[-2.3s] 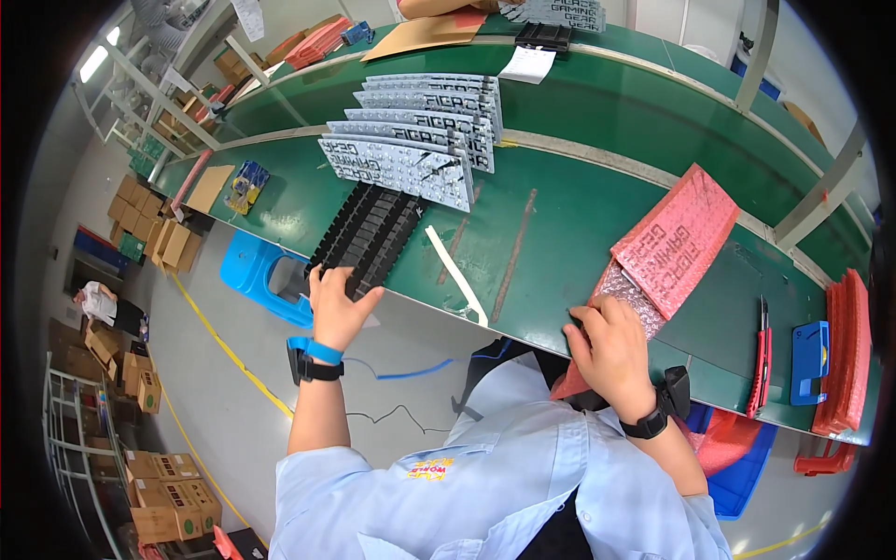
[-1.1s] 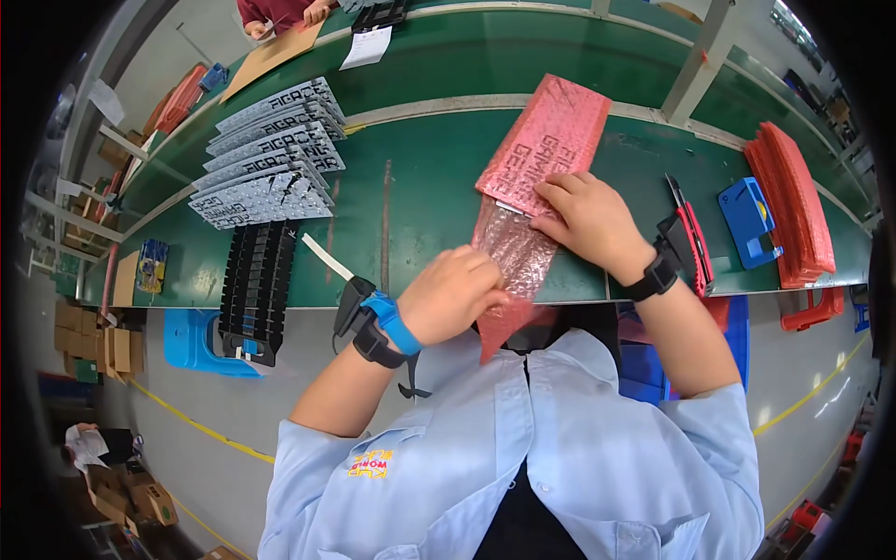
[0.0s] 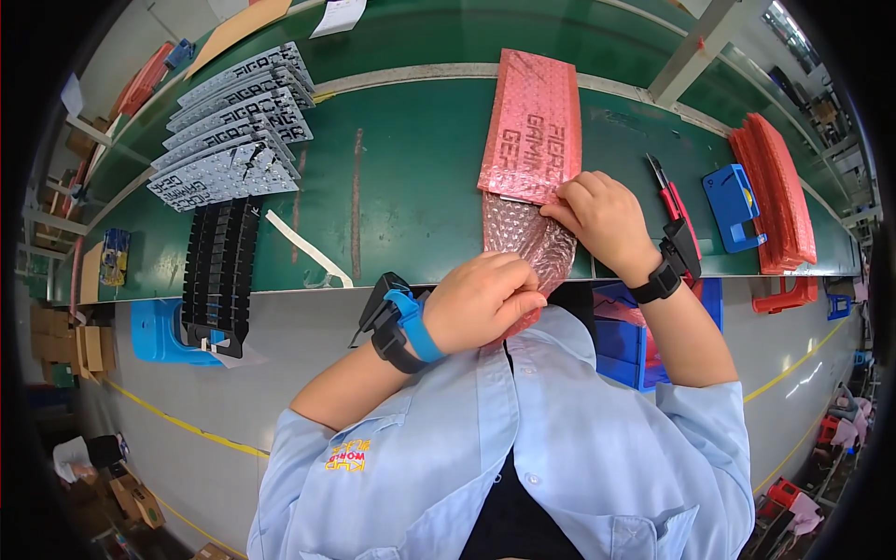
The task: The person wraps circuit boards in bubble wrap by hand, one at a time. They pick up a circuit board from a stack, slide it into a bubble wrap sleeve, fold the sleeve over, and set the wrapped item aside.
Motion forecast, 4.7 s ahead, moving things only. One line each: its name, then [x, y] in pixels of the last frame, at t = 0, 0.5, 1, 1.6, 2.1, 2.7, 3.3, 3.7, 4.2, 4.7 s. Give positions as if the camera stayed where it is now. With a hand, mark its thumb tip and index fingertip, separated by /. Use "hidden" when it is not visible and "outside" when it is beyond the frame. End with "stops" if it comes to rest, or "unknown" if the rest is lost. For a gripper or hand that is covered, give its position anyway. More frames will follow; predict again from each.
pink bubble wrap bundle: [532, 143] [542, 147] [532, 141] [535, 150] [539, 159] [530, 155] [543, 97] [530, 108] [520, 220] [517, 228]
white printed circuit board: [224, 178] [224, 178] [224, 178] [224, 178] [224, 178] [224, 178] [224, 178] [196, 194] [535, 126] [529, 128]
left hand: [540, 306]/[526, 293] [527, 242]/[524, 194] [542, 307]/[546, 280] [503, 341]/[489, 300] [518, 320]/[500, 280] [478, 311]/[495, 307] [467, 311]/[486, 312] [470, 315]/[483, 315] [469, 322]/[477, 323] [466, 324]/[475, 318]
right hand: [551, 212]/[561, 188] [567, 212]/[587, 171] [554, 211]/[553, 183] [536, 335]/[543, 313] [498, 335]/[491, 316] [544, 263]/[545, 233] [283, 169]/[274, 135] [227, 163]/[241, 140] [574, 169]/[561, 165] [552, 173]/[567, 154]

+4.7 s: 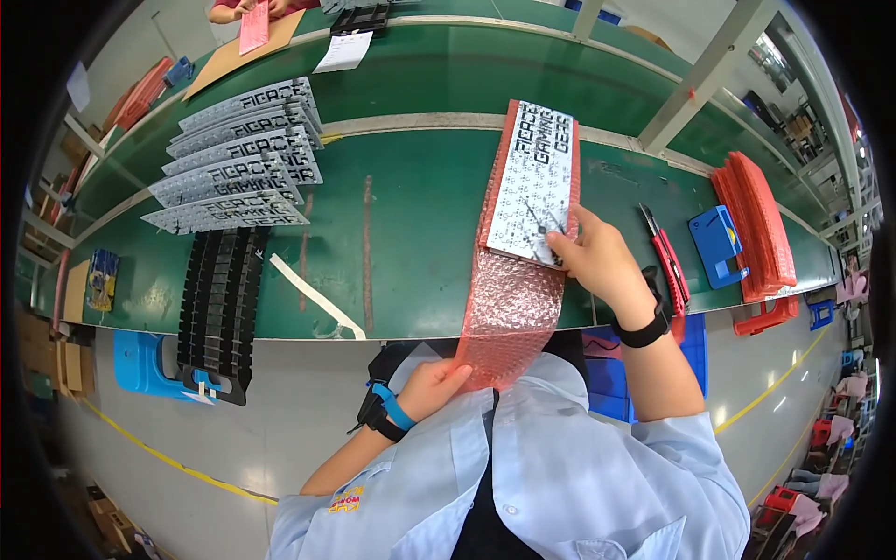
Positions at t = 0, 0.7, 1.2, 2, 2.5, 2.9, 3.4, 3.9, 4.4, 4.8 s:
pink bubble wrap bundle: [515, 277] [511, 286] [525, 262] [560, 262] [540, 225] [558, 176] [543, 273] [502, 239] [519, 343] [522, 356]
white printed circuit board: [533, 182] [533, 186] [588, 139] [559, 193] [544, 221] hidden hidden hidden hidden hidden
white printed circuit board: [227, 213] [227, 213] [227, 213] [227, 213] [227, 213] [210, 220] [524, 106] [553, 233] [539, 230] [541, 239]
left hand: [467, 371]/[474, 366] [460, 368]/[468, 364] [472, 354]/[478, 348] [495, 379]/[513, 367] [505, 372]/[516, 364] [502, 370]/[517, 358] [497, 371]/[507, 369] [503, 380]/[508, 384] [490, 336]/[510, 345] [507, 326]/[522, 316]
right hand: [555, 226]/[566, 207] [541, 129]/[545, 107] [652, 53]/[670, 5] [596, 211]/[605, 174] [535, 299]/[533, 263] [252, 205]/[261, 172] [561, 169]/[532, 171] [564, 295]/[568, 276] [583, 155]/[594, 133] [564, 144]/[564, 139]

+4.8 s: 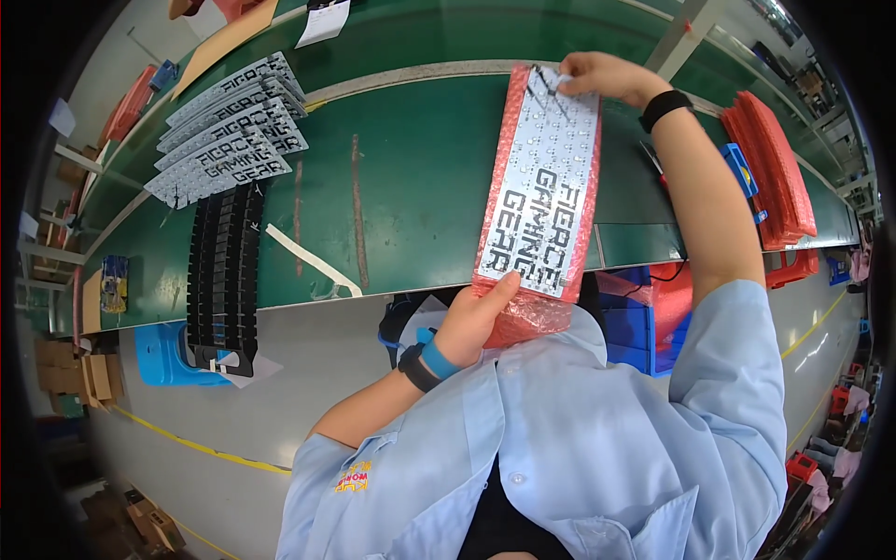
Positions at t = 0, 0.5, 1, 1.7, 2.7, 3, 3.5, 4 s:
pink bubble wrap bundle: [529, 305] [543, 255] [560, 221] [534, 160] [527, 192] [525, 219] [509, 261] [511, 264]
white printed circuit board: [540, 182] [644, 140] [664, 77] [539, 142] hidden hidden hidden hidden
white printed circuit board: [218, 169] [218, 169] [218, 169] [218, 169] [376, 39] [564, 140] [539, 156] [545, 159]
left hand: [510, 273]/[526, 263] [502, 298]/[505, 285] [475, 324]/[493, 300] [474, 304]/[497, 297] [490, 317]/[505, 309] [490, 319]/[505, 312] [481, 321]/[493, 311] [479, 319]/[491, 304]
right hand: [556, 84]/[557, 80] [684, 44]/[671, 15] [722, 33]/[738, 16] [513, 220]/[535, 194] [427, 17]/[416, 27] [588, 176]/[577, 189] [568, 174]/[598, 185] [549, 88]/[565, 72]

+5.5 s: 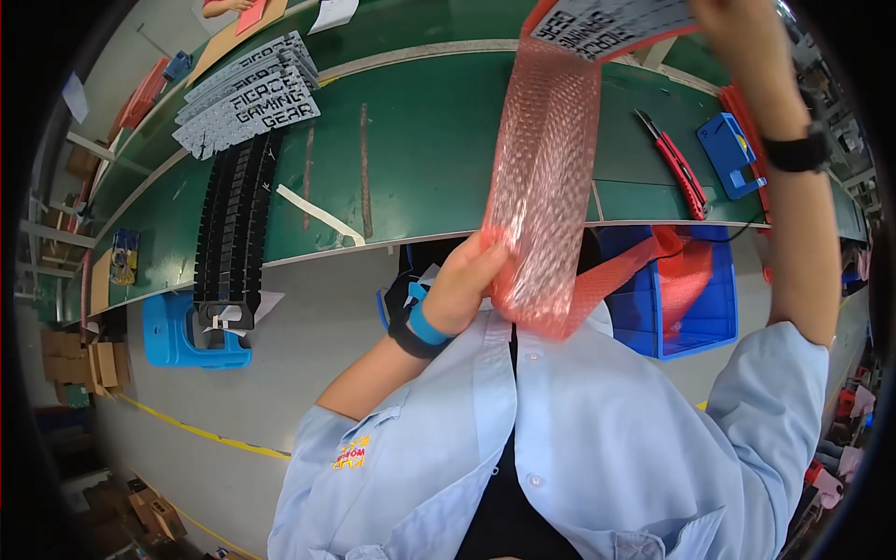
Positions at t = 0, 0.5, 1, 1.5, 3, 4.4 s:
pink bubble wrap bundle: [546, 161] [549, 104] [539, 106] [548, 101] [548, 106] [556, 131]
white printed circuit board: [610, 22] [571, 64] [541, 98] hidden hidden hidden
left hand: [508, 254]/[531, 249] [508, 251]/[520, 250] [521, 265]/[534, 268] [505, 240]/[522, 247] [512, 253]/[519, 259] [515, 213]/[531, 186]
right hand: outside [563, 141]/[560, 114] [524, 174]/[532, 138] [620, 138]/[635, 111] [654, 142]/[662, 109] [597, 243]/[597, 231]

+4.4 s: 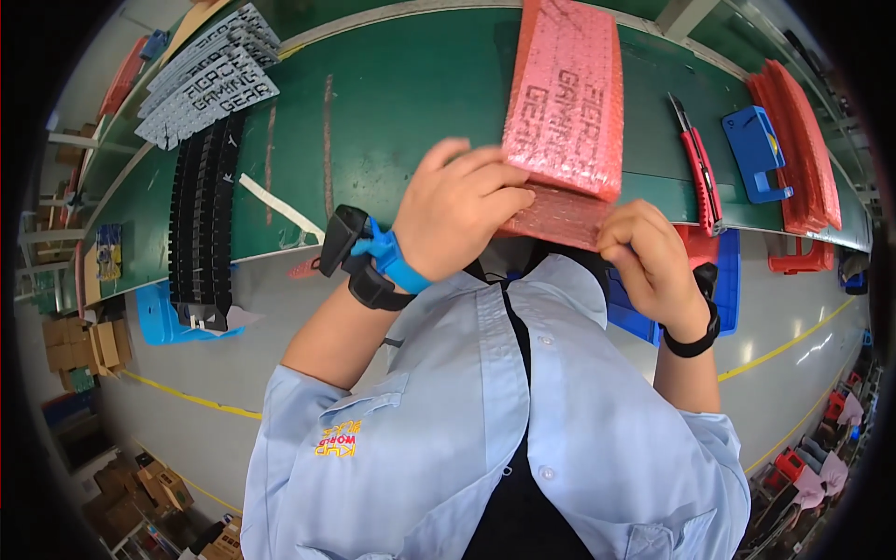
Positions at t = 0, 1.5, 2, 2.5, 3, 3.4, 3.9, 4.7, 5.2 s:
pink bubble wrap bundle: [566, 109] [580, 139] [572, 143] [593, 137] [596, 112] [604, 110] stops
left hand: [508, 203]/[529, 175] [517, 214]/[530, 161] [530, 225]/[542, 175] [551, 229]/[566, 181] [592, 258]/[621, 209] [580, 233]/[609, 209] stops
right hand: [601, 249]/[603, 236] [610, 271]/[610, 255] [593, 295]/[593, 282] [630, 249]/[630, 235] [726, 160]/[733, 160] [752, 185]/[770, 172] [774, 145]/[764, 154] [768, 199]/[762, 201] [758, 197]/[752, 195]

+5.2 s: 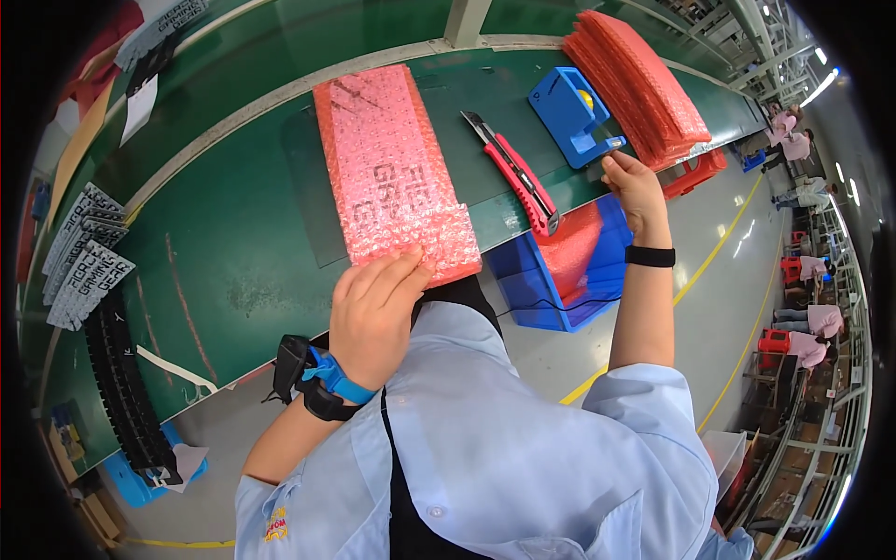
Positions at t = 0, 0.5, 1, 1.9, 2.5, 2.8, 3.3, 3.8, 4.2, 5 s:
right hand: [602, 157]/[595, 157] [604, 193]/[597, 180] [447, 225]/[445, 222] [404, 178]/[386, 141] [608, 124]/[623, 120] [590, 111]/[592, 115] [632, 83]/[620, 89] [599, 153]/[594, 165] [595, 153]/[589, 163] [613, 161]/[613, 153]

